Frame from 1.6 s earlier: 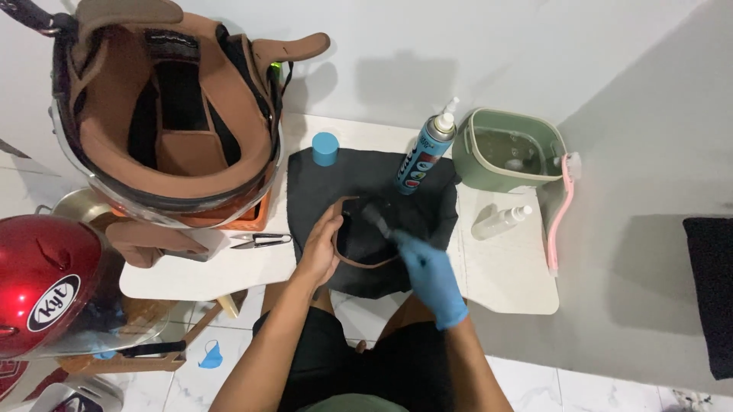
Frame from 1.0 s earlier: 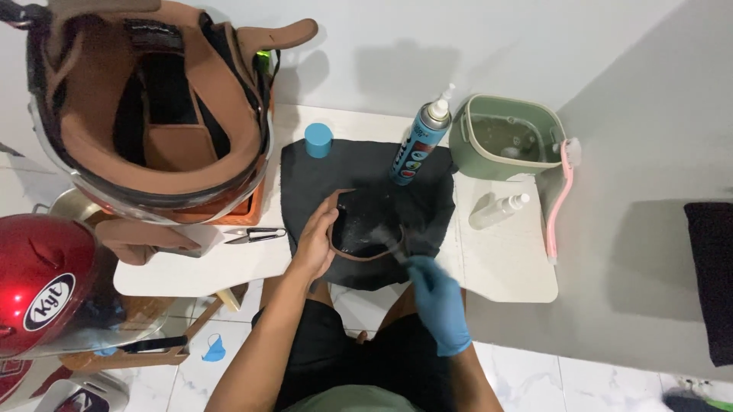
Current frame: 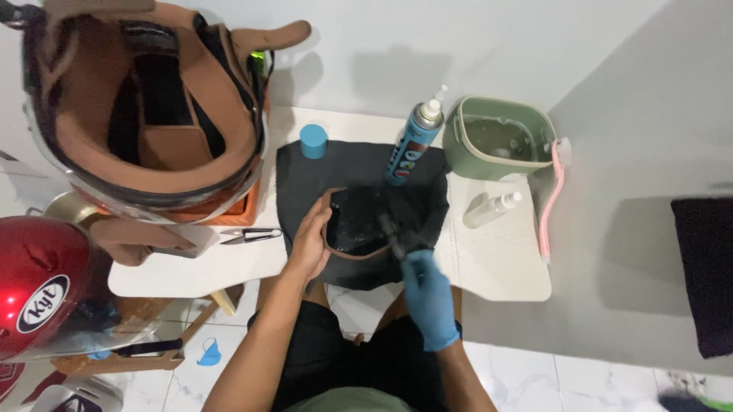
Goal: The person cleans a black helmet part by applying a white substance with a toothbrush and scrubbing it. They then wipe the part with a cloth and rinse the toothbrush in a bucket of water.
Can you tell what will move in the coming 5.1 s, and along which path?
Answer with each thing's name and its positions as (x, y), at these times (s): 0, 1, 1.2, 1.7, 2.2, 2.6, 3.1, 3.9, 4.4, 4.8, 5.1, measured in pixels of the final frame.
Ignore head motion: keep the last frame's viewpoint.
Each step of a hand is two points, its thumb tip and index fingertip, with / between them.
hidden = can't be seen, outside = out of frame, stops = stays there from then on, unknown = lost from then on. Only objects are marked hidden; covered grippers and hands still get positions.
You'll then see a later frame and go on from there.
clear gray toothbrush: (396, 244) (388, 258) (394, 235) (383, 219) (357, 227) (373, 213) (383, 243) (541, 177) (517, 174) stops
dark gray cloth: (360, 180) (360, 180) (360, 180) (360, 180) (360, 180) (360, 180) (360, 180) (360, 180) (360, 180) (360, 180) (385, 209)
right hand: (406, 265)/(405, 264) (404, 273)/(398, 276) (407, 257)/(405, 260) (396, 236)/(393, 236) (370, 239)/(370, 237) (384, 232)/(382, 229) (399, 255)/(396, 254) (539, 195)/(538, 192) (526, 225)/(539, 214) (394, 278)/(419, 252) (409, 239)/(411, 235)

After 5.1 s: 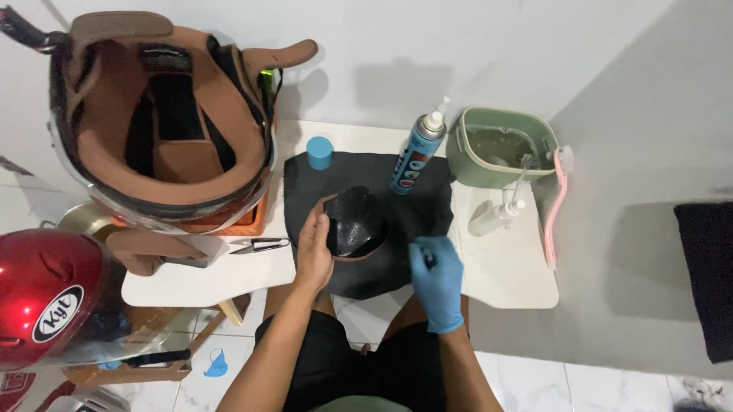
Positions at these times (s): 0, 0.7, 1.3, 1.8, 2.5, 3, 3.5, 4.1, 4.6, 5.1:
dark gray cloth: (389, 215) (360, 193) (360, 192) (367, 204) (371, 207) (369, 202) (363, 194) (361, 188) stops
left hand: (320, 214)/(327, 196) (335, 216)/(348, 198) (333, 217)/(348, 199) (331, 210)/(345, 192) (334, 212)/(346, 195) (330, 212)/(342, 193) (331, 213)/(347, 195) stops
right hand: (414, 245)/(416, 241) (364, 237)/(372, 200) (364, 233)/(369, 197) (355, 268)/(345, 249) (374, 253)/(369, 252) (352, 283)/(355, 244) (346, 245)/(378, 204) (339, 250)/(365, 204) (345, 240)/(372, 196) (343, 241)/(366, 194)

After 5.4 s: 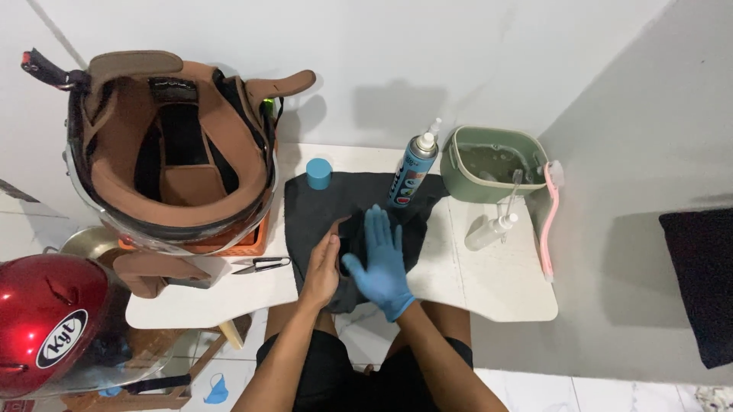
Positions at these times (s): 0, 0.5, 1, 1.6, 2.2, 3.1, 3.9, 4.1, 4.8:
black and brown helmet cheek pad: (345, 245) (345, 247) (343, 245) (341, 246) (344, 246) (384, 263) (335, 231) (336, 226) (349, 228)
dark gray cloth: (357, 208) (363, 211) (367, 218) (362, 212) (361, 211) (352, 217) (385, 238) (380, 232) (386, 235)
left hand: (333, 232)/(347, 214) (331, 231)/(344, 213) (329, 231)/(340, 212) (325, 233)/(340, 216) (331, 233)/(347, 216) (385, 304)/(400, 291) (311, 229)/(307, 209) (314, 218)/(314, 206) (339, 226)/(345, 209)
right hand: (343, 257)/(366, 214) (351, 264)/(374, 220) (350, 301)/(361, 256) (343, 278)/(363, 233) (352, 250)/(374, 212) (426, 283)/(416, 268) (387, 264)/(413, 237) (379, 246)/(393, 222) (353, 262)/(348, 244)

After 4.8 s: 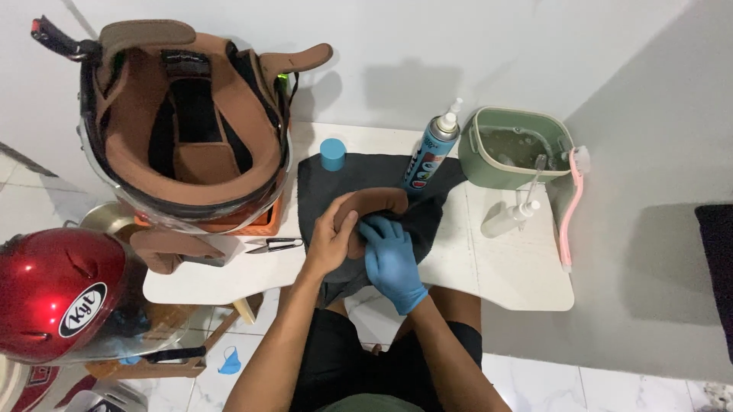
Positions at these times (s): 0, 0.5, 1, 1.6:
dark gray cloth: (401, 221) (398, 218) (410, 208) (410, 217)
right hand: (365, 247)/(361, 229) (369, 244)/(365, 234) (374, 239)/(371, 212) (379, 240)/(364, 218)

